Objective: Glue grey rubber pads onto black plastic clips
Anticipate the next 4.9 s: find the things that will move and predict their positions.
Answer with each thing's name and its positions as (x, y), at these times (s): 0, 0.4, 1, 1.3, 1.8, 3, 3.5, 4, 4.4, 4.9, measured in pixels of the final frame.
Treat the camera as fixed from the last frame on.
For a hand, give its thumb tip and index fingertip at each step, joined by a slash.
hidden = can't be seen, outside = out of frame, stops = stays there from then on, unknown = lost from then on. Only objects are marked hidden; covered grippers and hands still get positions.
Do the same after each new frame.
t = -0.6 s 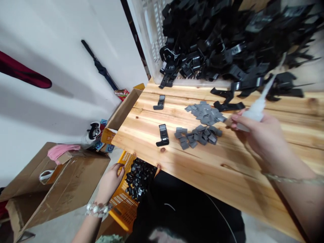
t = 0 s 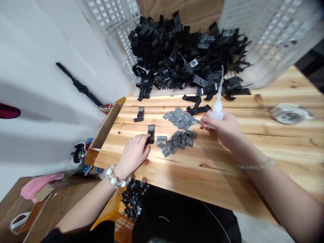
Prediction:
white glue bottle with long nozzle: (216, 115) (218, 113) (217, 113) (216, 111) (200, 115) (196, 128) (196, 130) (207, 120) (192, 132) (193, 129)
black plastic clip with grey pad: (151, 134) (154, 114) stops
black plastic clip: hidden hidden hidden (161, 93) (168, 131) (177, 135) (173, 137) (178, 142) (172, 131) (170, 131)
left hand: (148, 143)/(150, 135) (154, 115)/(155, 111) (163, 83)/(165, 78) (162, 94)/(162, 90) (182, 140)/(180, 133) (172, 136)/(181, 127) (174, 140)/(174, 134) (178, 145)/(174, 144) (180, 134)/(180, 134) (179, 137)/(178, 136)
right hand: (200, 118)/(206, 117) (202, 116)/(208, 115) (203, 115)/(209, 114) (203, 115)/(207, 116) (194, 119)/(197, 118) (184, 137)/(187, 132) (185, 138)/(187, 134) (191, 127)/(193, 123) (179, 137)/(181, 135) (179, 136)/(180, 135)

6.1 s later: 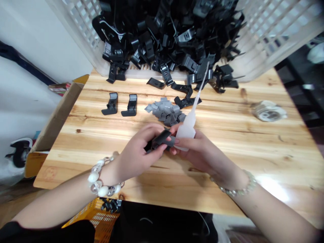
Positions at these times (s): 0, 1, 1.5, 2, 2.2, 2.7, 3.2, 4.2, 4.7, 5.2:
white glue bottle with long nozzle: (186, 133) (187, 132) (190, 133) (189, 131) (187, 132) (180, 138) (208, 112) (246, 102) (247, 108) (245, 110)
black plastic clip: (159, 140) (159, 133) (155, 134) (155, 138) (158, 140) (159, 139) (164, 136) (166, 139) stops
grey rubber pad: (171, 142) (167, 143) (166, 141) (168, 139) (165, 143) (161, 146) (164, 142) stops
left hand: (165, 144)/(169, 141) (169, 147)/(171, 133) (170, 144)/(167, 139) (170, 144)/(167, 136) (176, 155)/(171, 132) (166, 149)/(168, 138) (168, 144)/(173, 136) (168, 149)/(171, 146) (170, 145)/(172, 151) (168, 145)/(171, 152)
right hand: (173, 141)/(171, 134) (169, 144)/(175, 132) (168, 143)/(177, 135) (170, 142)/(177, 133) (168, 143)/(176, 135) (162, 150)/(171, 139) (222, 92)/(198, 105) (254, 93)/(258, 109) (245, 104)/(248, 107) (241, 108)/(246, 105)

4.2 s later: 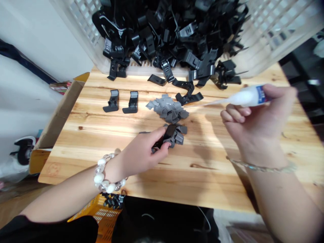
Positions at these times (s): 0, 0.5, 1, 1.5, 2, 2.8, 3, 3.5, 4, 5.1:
white glue bottle with long nozzle: (249, 97) (251, 103) (249, 104) (250, 104) (250, 105) (253, 105) (255, 104) (253, 102) (208, 104) (212, 124)
black plastic clip: (168, 135) (169, 136) (168, 137) (168, 137) (169, 137) (168, 138) (168, 139) (168, 138) (160, 124) (153, 120)
grey rubber pad: (167, 138) (168, 138) (167, 138) (168, 138) (168, 139) (167, 139) (167, 139) (167, 138) (161, 129) (154, 122)
left hand: (170, 145)/(173, 142) (171, 140)/(174, 146) (170, 141)/(173, 148) (170, 141)/(173, 147) (170, 141)/(174, 148) (170, 142)/(173, 149) (170, 141)/(173, 148) (170, 142)/(173, 147) (165, 129)/(167, 126) (157, 122)/(162, 120)
right hand: (258, 87)/(262, 104) (248, 99)/(252, 101) (244, 102)/(250, 99) (244, 103)/(251, 99) (244, 103)/(248, 99) (248, 102)/(251, 97) (249, 100)/(253, 97) (255, 99)/(264, 101) (208, 109)/(205, 106) (207, 134)/(206, 122)

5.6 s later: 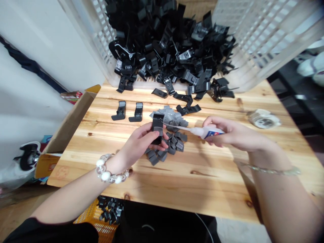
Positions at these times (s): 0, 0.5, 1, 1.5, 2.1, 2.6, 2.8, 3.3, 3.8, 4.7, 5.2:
white glue bottle with long nozzle: (211, 133) (211, 120) (189, 138) (200, 132) (193, 137) (192, 138) (192, 138) (192, 139) (189, 142) (190, 136) (190, 136)
black plastic clip: (157, 128) (160, 131) (167, 141) (169, 145) stops
grey rubber pad: (158, 131) (160, 133) (169, 141) (179, 136) (173, 139) stops
left hand: (161, 131)/(165, 129) (164, 133)/(167, 132) (174, 145)/(172, 147) (175, 150)/(175, 153) (175, 152)/(175, 154) stops
right hand: (206, 141)/(206, 132) (205, 126)/(203, 120) (173, 143)/(176, 142) (181, 133)/(183, 136) (176, 137)/(179, 140) (176, 138)/(180, 141) (176, 138)/(180, 140) (177, 139)/(180, 140) (177, 143)/(178, 140) (175, 141)/(180, 138) (174, 141)/(180, 139)

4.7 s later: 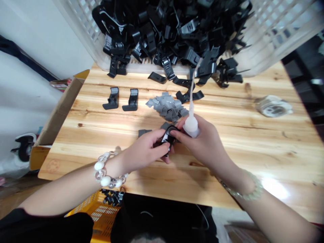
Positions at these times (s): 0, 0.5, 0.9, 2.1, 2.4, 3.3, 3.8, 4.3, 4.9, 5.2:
white glue bottle with long nozzle: (191, 126) (191, 126) (191, 125) (186, 130) (186, 130) (189, 127) (187, 128) (185, 129) (197, 122) (196, 123)
black plastic clip: (168, 139) (167, 139) (168, 139) (164, 149) (163, 149) (161, 148) (161, 148) (161, 151) (162, 149) (158, 147)
grey rubber pad: (171, 132) (171, 132) (171, 132) hidden hidden (167, 136) (167, 137) (166, 136) (166, 136) (164, 132)
left hand: (173, 145)/(172, 147) (173, 145)/(172, 146) (173, 146)/(173, 147) (171, 138)/(168, 146) (171, 140)/(168, 146) (167, 135)/(169, 142) (168, 136)/(169, 144) (170, 139)/(169, 134) (171, 135)/(169, 133) (168, 132)/(167, 130)
right hand: (173, 131)/(179, 129) (172, 132)/(179, 129) (172, 133)/(179, 129) (170, 139)/(175, 135) (169, 140)/(175, 136) (171, 136)/(177, 133) (172, 138)/(176, 133) (170, 138)/(175, 135) (179, 124)/(182, 127) (178, 125)/(182, 128)

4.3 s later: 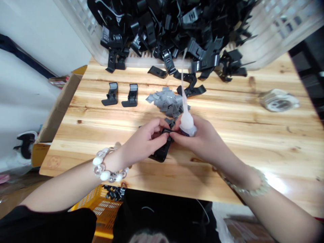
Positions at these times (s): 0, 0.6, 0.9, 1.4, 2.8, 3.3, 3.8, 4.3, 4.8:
white glue bottle with long nozzle: (187, 125) (199, 117) (199, 118) (197, 118) (195, 119) (195, 118) (195, 118) stops
left hand: (171, 134)/(170, 130) (172, 130)/(170, 129) (169, 127)/(168, 125) (171, 131)/(168, 131) (171, 134)/(169, 134) (171, 131)/(168, 129) (171, 128)/(167, 125) (171, 128)/(168, 127) (171, 133)/(168, 131)
right hand: (172, 133)/(176, 130) (181, 119)/(183, 122) (180, 120)/(183, 123) (178, 121)/(182, 124) (177, 122)/(181, 123) (177, 123)/(182, 123) (177, 123)/(181, 124) stops

